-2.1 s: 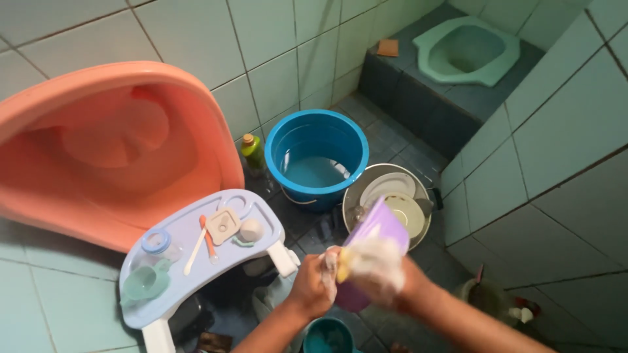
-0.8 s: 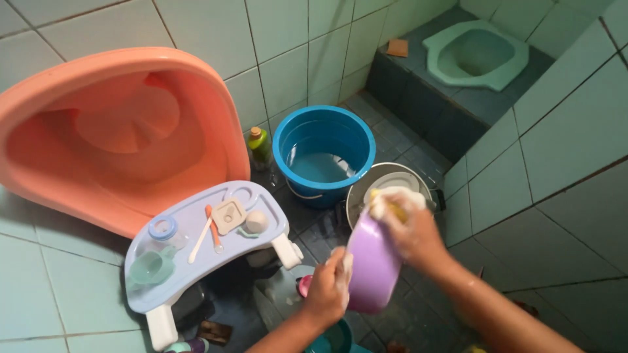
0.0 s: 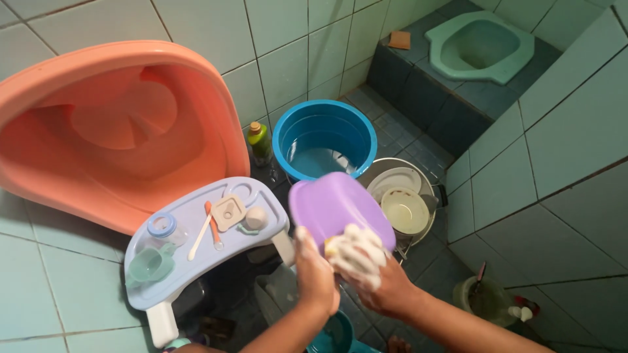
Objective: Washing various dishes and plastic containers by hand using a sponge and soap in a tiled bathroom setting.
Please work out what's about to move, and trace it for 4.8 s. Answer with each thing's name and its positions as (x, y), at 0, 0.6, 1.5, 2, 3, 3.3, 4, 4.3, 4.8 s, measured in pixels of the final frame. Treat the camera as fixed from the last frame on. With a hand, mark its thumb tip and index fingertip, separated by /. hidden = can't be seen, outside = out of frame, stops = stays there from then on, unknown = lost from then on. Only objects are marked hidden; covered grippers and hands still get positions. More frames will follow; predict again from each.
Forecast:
purple plastic basin: (339, 216) (368, 224) (368, 217) (396, 241) (371, 247) (372, 239) (370, 244) (395, 262) (405, 255)
yellow sponge: (339, 251) (427, 204) (408, 209) (346, 265) (396, 214) (346, 274) (356, 271) (371, 220) (359, 249)
left hand: (295, 235)/(311, 220) (316, 224)/(331, 229) (330, 243)/(320, 215) (334, 240)/(358, 246) (336, 253)/(338, 245) (336, 246)/(337, 223) (328, 253)/(329, 210) (346, 258)/(351, 222) (367, 258)/(364, 223)
right hand: (345, 275)/(335, 259) (433, 191)/(417, 195) (420, 211)/(405, 202) (346, 273)/(345, 247) (406, 232)/(394, 223) (347, 295)/(348, 281) (366, 277)/(357, 269) (375, 234)/(378, 217) (366, 260)/(360, 251)

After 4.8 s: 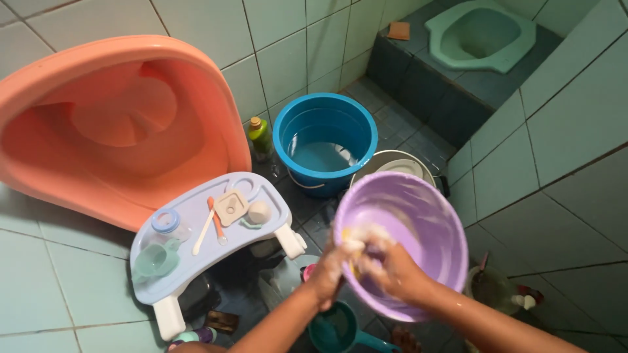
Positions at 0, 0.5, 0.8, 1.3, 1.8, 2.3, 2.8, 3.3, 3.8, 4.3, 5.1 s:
purple plastic basin: (402, 245) (378, 240) (392, 255) (377, 253) (370, 256) (326, 222) (301, 242) (236, 185) (293, 193) (339, 244) (360, 253)
yellow sponge: (353, 241) (394, 205) (379, 234) (351, 287) (373, 219) (425, 245) (484, 288) (483, 282) stops
teal water dipper with flower print: (333, 327) (333, 327) (333, 327) (333, 327) (333, 327) (333, 327) (333, 327) (333, 327) (354, 285) (421, 214) (366, 212)
left hand: (364, 249)/(361, 215) (345, 253)/(336, 205) (357, 256)/(344, 214) (341, 252)/(329, 217) (340, 267)/(323, 221) (283, 244)/(288, 228) (237, 265)/(250, 260) (186, 238)/(190, 204) (225, 249)/(255, 225) (319, 248)/(301, 226) (354, 263)/(348, 242)
right hand: (363, 251)/(357, 242) (406, 228)/(401, 212) (352, 284)/(341, 262) (359, 303)/(345, 285) (381, 234)/(371, 227) (425, 261)/(410, 252) (487, 303)/(488, 294) (358, 352)/(362, 333) (377, 301)/(385, 310) (423, 239)/(423, 260) (383, 233)/(386, 238)

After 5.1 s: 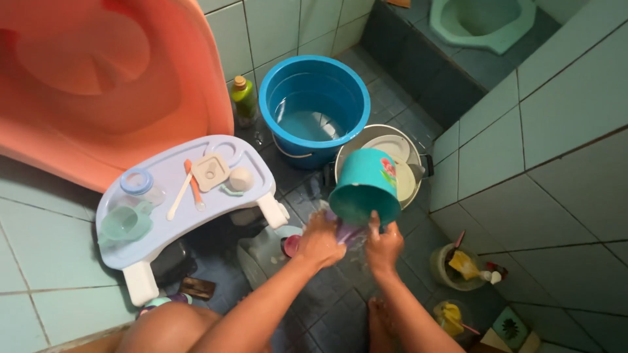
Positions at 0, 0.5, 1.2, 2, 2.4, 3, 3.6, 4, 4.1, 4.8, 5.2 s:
purple plastic basin: (347, 231) (346, 245) (355, 250) (356, 230) (350, 231) (348, 240) (352, 243) (353, 243) (354, 242) (355, 242) (354, 211)
teal water dipper with flower print: (366, 189) (375, 202) (314, 90) (332, 88) (354, 138) (366, 150) (358, 163) (364, 164) (366, 163) (358, 183) (414, 178)
left hand: (342, 241)/(336, 219) (341, 238)/(333, 206) (339, 256)/(349, 230) (326, 220)/(323, 208) (324, 224)/(322, 209) (325, 223)/(327, 212) (321, 227)/(326, 229) (319, 229)/(322, 235) (318, 231)/(320, 238) (329, 217)/(333, 197) (334, 237)/(346, 206)
right hand: (373, 213)/(375, 217) (377, 234)/(389, 230) (343, 128)/(338, 115) (352, 134)/(351, 142) (360, 182)/(363, 189) (367, 195)/(365, 204) (370, 205)/(379, 211) (376, 208)/(389, 211) (379, 207)/(393, 209) (396, 225)/(408, 219) (444, 227)/(458, 225)

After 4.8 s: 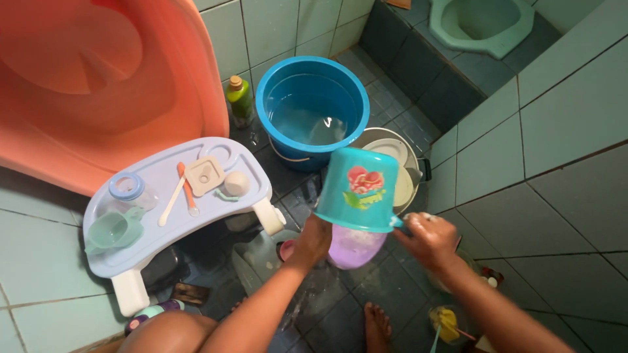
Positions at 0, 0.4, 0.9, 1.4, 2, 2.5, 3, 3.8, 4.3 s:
purple plastic basin: (353, 245) (352, 214) (367, 245) (360, 241) (350, 221) (336, 204) (346, 230) (338, 223) (367, 217)
teal water dipper with flower print: (359, 189) (411, 185) (331, 84) (307, 122) (362, 163) (388, 215) (398, 203) (373, 192) (434, 148)
left hand: (327, 220)/(330, 199) (331, 241)/(344, 209) (330, 260)/(357, 244) (334, 254)/(349, 227) (322, 222)/(308, 204) (318, 217)/(297, 200) (324, 225)/(302, 209) (346, 236)/(359, 211) (340, 243)/(361, 218)
right hand: (395, 229)/(408, 224) (443, 232)/(457, 229) (367, 140)/(358, 113) (321, 131)/(331, 135) (408, 197)/(412, 194) (420, 264)/(425, 242) (428, 254)/(435, 238) (419, 262)/(418, 237) (458, 240)/(468, 217)

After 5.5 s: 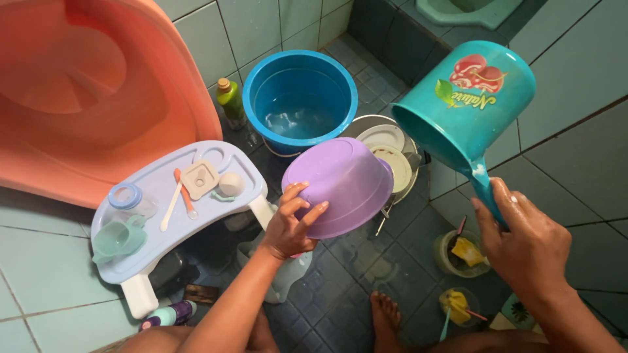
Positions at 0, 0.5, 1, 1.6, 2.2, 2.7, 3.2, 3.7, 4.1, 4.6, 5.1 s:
purple plastic basin: (339, 187) (355, 215) (366, 205) (360, 221) (351, 223) (350, 253) (333, 233) (320, 234) (317, 234) (320, 232) (333, 225)
teal water dipper with flower print: (465, 104) (460, 110) (476, 117) (479, 123) (434, 124) (301, 110) (301, 95) (320, 126) (329, 131) (330, 142) (341, 169)
left hand: (321, 221)/(328, 207) (319, 231)/(310, 196) (310, 206)/(309, 184) (345, 248)/(361, 250) (328, 229)/(349, 216) (344, 252)/(355, 241) (325, 235)/(341, 221) (329, 235)/(340, 228) (331, 233)/(338, 228) (334, 230)/(342, 223) (327, 224)/(348, 209)
right hand: (476, 206)/(494, 179) (474, 207)/(491, 179) (493, 205)/(504, 181) (494, 205)/(509, 180) (457, 196)/(461, 178) (319, 131)/(320, 131) (323, 128)/(325, 131) (330, 181)/(336, 189) (337, 187)/(341, 196) (341, 193)/(351, 203) (364, 212)/(381, 216)

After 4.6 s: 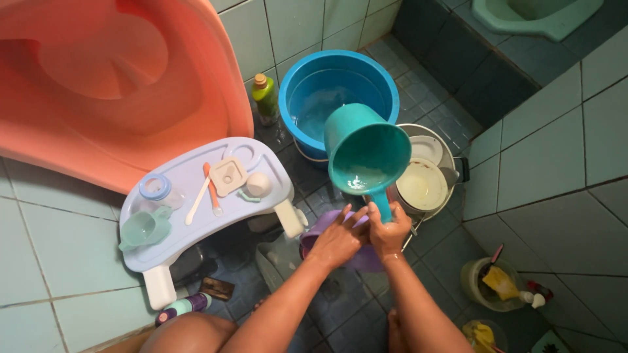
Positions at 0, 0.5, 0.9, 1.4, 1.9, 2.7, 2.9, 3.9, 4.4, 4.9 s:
purple plastic basin: (347, 242) (363, 237) (371, 246) (382, 245) (368, 210) (383, 233) (401, 263) (412, 280) stops
teal water dipper with flower print: (366, 150) (374, 179) (377, 186) (409, 183) (510, 146) (528, 150) (528, 151) (389, 123) (338, 120) (348, 89)
left hand: (361, 241)/(370, 234) (354, 234)/(378, 222) (365, 239)/(381, 233) (365, 233)/(385, 221) (335, 214)/(330, 207) (365, 258)/(367, 226) (376, 251)/(356, 231) (350, 271)/(335, 256) (328, 255)/(316, 244) (337, 254)/(330, 255)
right hand: (373, 204)/(382, 215) (394, 226)/(413, 232) (423, 229)/(449, 233) (461, 240)/(492, 253) (535, 243)/(571, 257) (553, 243)/(589, 252) (556, 246)/(591, 255) (424, 186)/(443, 179) (354, 137)/(358, 133) (386, 126)/(391, 141)

